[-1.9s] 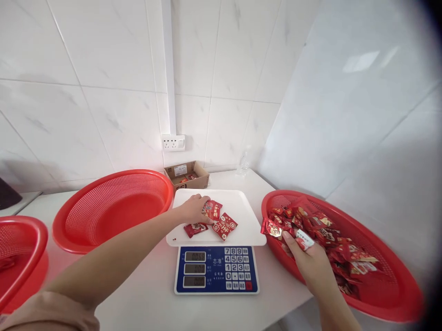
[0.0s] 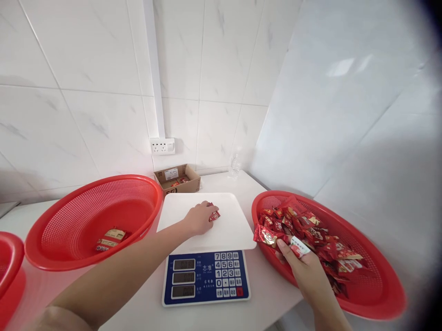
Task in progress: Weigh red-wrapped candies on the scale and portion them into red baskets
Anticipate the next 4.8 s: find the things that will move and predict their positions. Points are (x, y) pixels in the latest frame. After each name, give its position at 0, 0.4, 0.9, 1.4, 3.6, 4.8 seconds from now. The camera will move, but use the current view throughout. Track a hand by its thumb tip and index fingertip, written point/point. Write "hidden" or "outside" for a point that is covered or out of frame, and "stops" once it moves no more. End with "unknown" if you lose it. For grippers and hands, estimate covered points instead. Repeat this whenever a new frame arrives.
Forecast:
bunch of red patterned candies: (212, 215) (188, 200) (99, 231) stops
red candy with gold lettering: (267, 236) (268, 236) (267, 236) (204, 226) (192, 212) (192, 212)
white and red candy: (299, 246) (300, 246) (300, 247) (224, 223) (200, 224) (200, 224)
red candy with white lettering: hidden hidden hidden hidden (275, 220) (214, 228)
left hand: (210, 222)/(218, 210) (182, 206)/(195, 194) (128, 239)/(133, 224) (184, 241)/(189, 224) (175, 263)/(181, 242) (182, 235)/(193, 228)
right hand: (276, 241)/(276, 245) (278, 242)/(277, 244) (278, 241)/(279, 253) (212, 224)/(211, 228) (280, 220)/(269, 207) (216, 238)/(206, 234)

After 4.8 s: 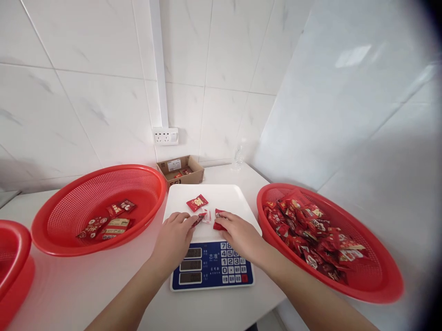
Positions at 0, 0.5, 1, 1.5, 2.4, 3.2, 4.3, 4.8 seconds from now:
red candy with white label: hidden hidden hidden hidden (296, 227) (240, 206) (208, 207) (208, 207)
left hand: (189, 226)/(199, 218) (195, 221)/(199, 217) (184, 231)/(185, 217) (149, 271)/(151, 259) unknown
right hand: (223, 229)/(212, 225) (203, 215)/(198, 202) (240, 218)/(234, 202) (301, 257)/(287, 239) (307, 232)/(303, 224) (251, 210)/(246, 201) unknown

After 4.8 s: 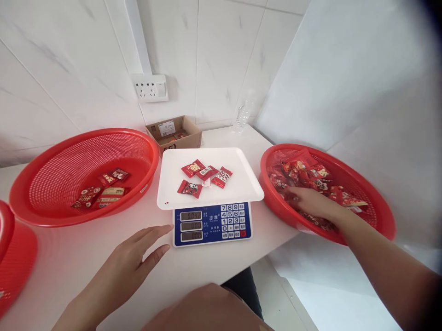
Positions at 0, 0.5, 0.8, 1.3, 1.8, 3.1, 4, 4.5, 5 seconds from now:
orange-red candy: hidden (300, 189) (233, 186) (217, 188) stops
gold candy with round pink label: hidden (304, 167) (235, 168) (304, 177) (322, 193) hidden hidden hidden hidden
left hand: (165, 245)/(171, 227) (168, 245)/(174, 228) (171, 250)/(176, 231) (165, 250)/(172, 231) (171, 246)/(173, 250) unknown
right hand: (290, 197)/(284, 197) (297, 177)/(288, 170) (232, 178)/(228, 171) (292, 185)/(293, 178) (313, 204)/(317, 204) (290, 198)/(288, 194) (294, 188)/(287, 183) (286, 193)/(281, 187) (296, 172)/(293, 176)

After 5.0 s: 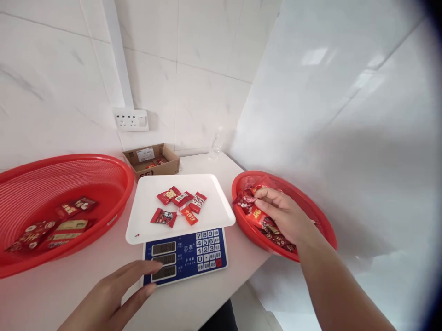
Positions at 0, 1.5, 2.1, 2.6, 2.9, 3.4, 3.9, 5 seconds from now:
red candy with gold lettering: (169, 195) (169, 195) (169, 195) (169, 195) (169, 195) (168, 193) (151, 231) hidden
red and black candy: (164, 217) (164, 217) (168, 221) (162, 194) (164, 197) (160, 196) (129, 260) hidden
small red printed candy: (245, 200) (181, 221) stops
orange-red candy: (257, 215) (261, 227) (258, 228) (256, 227) (257, 228) (256, 228) (274, 220) (204, 213)
right hand: (253, 199)/(253, 203) (264, 220)/(265, 220) (262, 223)/(262, 221) (262, 222)/(261, 221) (262, 222)/(262, 222) (261, 223)/(261, 221) (283, 216)/(280, 211) unknown

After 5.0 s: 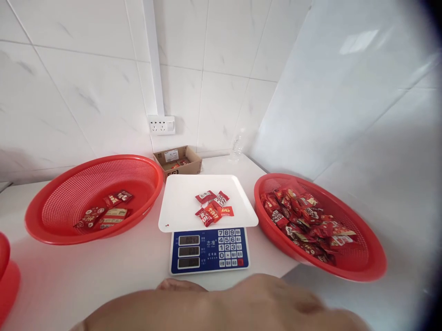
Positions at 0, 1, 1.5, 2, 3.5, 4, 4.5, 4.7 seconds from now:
red plastic basket: (5, 271) (5, 271) (5, 271) (5, 271) (5, 271) (55, 234) (83, 213) (93, 210)

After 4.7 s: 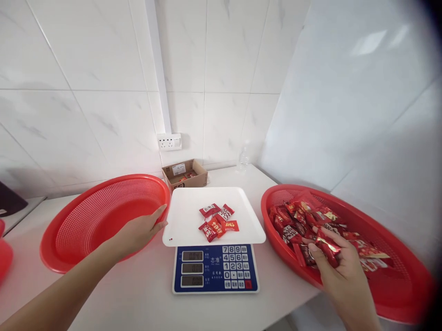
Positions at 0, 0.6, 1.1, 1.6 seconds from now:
orange-red candy: (217, 225) (218, 224) (199, 201) hidden
left hand: (164, 219)/(162, 205) (230, 240)/(228, 208) (202, 201)/(201, 203) (177, 203)/(174, 192)

